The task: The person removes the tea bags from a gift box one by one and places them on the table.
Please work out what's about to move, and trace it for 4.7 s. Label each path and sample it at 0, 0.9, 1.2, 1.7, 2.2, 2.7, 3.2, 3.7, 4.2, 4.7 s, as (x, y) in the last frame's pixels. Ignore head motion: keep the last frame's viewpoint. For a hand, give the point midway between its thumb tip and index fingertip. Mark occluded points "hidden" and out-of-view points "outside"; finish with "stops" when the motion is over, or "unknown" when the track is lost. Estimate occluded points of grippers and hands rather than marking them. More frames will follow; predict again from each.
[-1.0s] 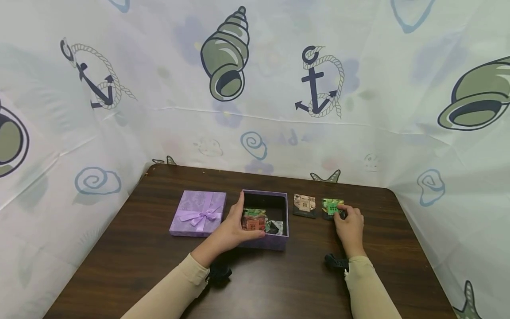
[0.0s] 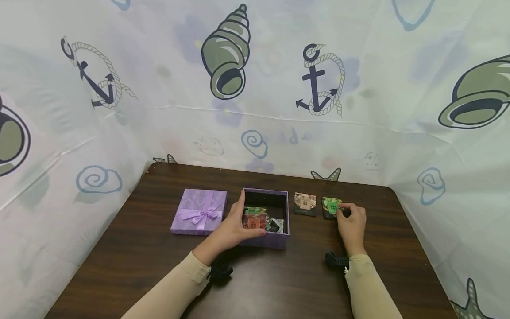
right hand: (332, 208) (319, 192) (302, 186) (267, 189) (250, 201) (244, 205) (244, 211) (246, 217) (248, 217) (246, 210)

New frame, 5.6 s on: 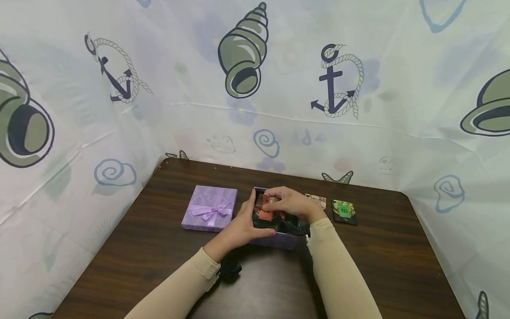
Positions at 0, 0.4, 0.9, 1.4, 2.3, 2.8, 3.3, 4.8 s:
red tea bag: (266, 211) (271, 204) (280, 196) (317, 196) (390, 201) (386, 216) (385, 220) (377, 216)
right hand: (257, 208) (261, 205) (271, 193) (310, 193) (389, 195) (383, 212) (379, 215) (368, 215)

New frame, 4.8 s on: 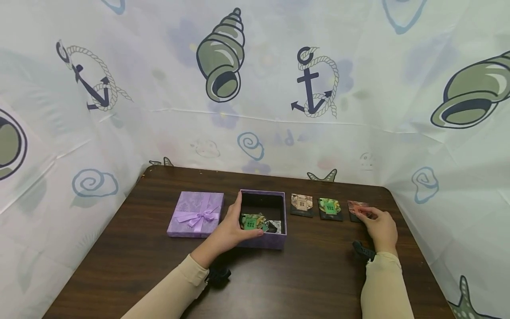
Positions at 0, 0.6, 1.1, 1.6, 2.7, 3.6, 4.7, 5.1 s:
right hand: (353, 211) (359, 208) (376, 211) (371, 210) (307, 182) (242, 214) (238, 210) (238, 211)

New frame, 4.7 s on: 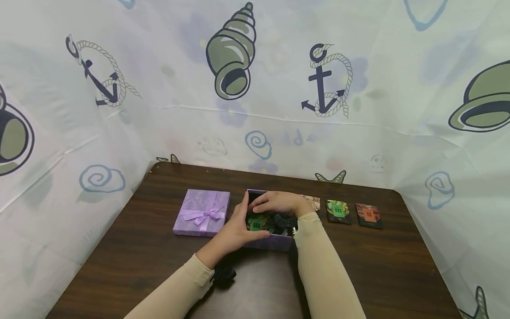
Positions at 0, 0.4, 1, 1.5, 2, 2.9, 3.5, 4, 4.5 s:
green tea bag: (257, 222) (257, 224) (258, 225) (261, 219) (260, 220) (268, 202) (271, 199) (278, 199) (297, 211)
right hand: (245, 210) (244, 211) (246, 216) (245, 206) (246, 208) (256, 189) (266, 185) (278, 192) (296, 203)

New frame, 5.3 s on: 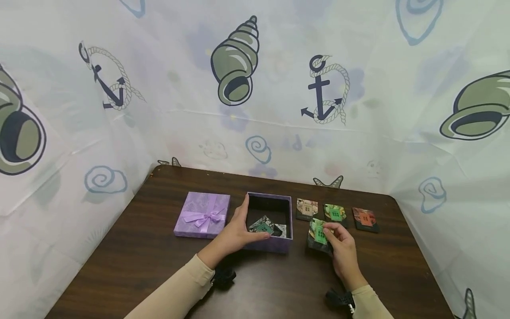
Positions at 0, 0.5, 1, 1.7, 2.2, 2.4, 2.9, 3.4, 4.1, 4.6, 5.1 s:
green tea bag: (320, 236) (311, 238) (308, 238) stops
right hand: (316, 226) (305, 230) (300, 236) (299, 236) (299, 236) (300, 235) (304, 232) (296, 208) (274, 199) (259, 209) (256, 215)

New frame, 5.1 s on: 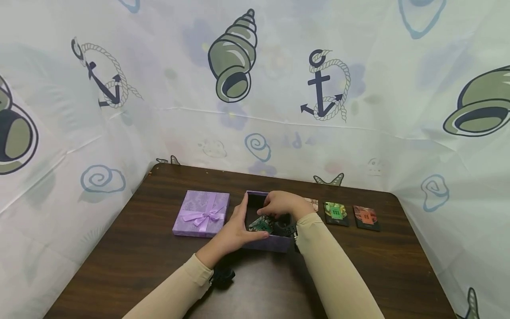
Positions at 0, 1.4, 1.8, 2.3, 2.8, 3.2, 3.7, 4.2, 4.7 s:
teal tea bag: (261, 225) (257, 224) (257, 222) (259, 217) (260, 214) (264, 206) (285, 203) (320, 219) (344, 242)
right hand: (255, 214) (250, 217) (253, 219) (254, 206) (255, 201) (261, 203) (278, 203) (316, 216) (340, 236)

